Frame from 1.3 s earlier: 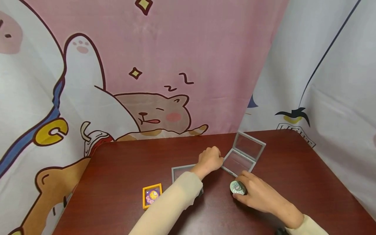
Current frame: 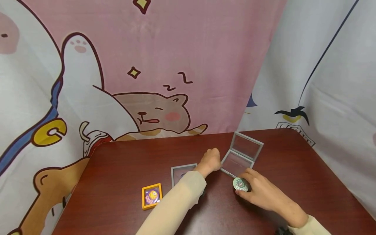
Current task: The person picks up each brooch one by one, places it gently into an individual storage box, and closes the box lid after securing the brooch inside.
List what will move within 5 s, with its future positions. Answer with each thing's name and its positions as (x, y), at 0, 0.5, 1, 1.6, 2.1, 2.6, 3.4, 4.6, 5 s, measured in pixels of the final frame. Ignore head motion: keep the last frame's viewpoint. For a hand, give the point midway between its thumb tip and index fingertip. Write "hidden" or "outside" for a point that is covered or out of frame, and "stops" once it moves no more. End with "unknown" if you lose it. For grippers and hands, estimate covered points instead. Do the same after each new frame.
round pale green brooch: (241, 185) (242, 176) (243, 169) (242, 168) (240, 173) (238, 177) stops
gray clear-window hinged box: (241, 157) (239, 159) (239, 164) (239, 168) (238, 171) (238, 172) stops
left hand: (224, 165) (223, 168) (225, 174) (226, 182) (227, 187) stops
right hand: (241, 187) (243, 178) (245, 169) (244, 168) (242, 173) (240, 178) (243, 172) (254, 153) (258, 156)

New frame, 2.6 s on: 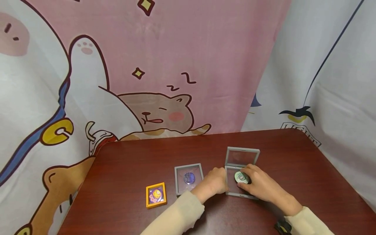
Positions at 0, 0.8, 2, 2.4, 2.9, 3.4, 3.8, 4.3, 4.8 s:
gray clear-window hinged box: (241, 172) (241, 172) (241, 173) (242, 175) (242, 177) (242, 180) stops
right hand: (243, 179) (246, 172) (258, 154) (262, 156) (262, 163) (263, 172) (261, 180) (261, 192) (260, 195)

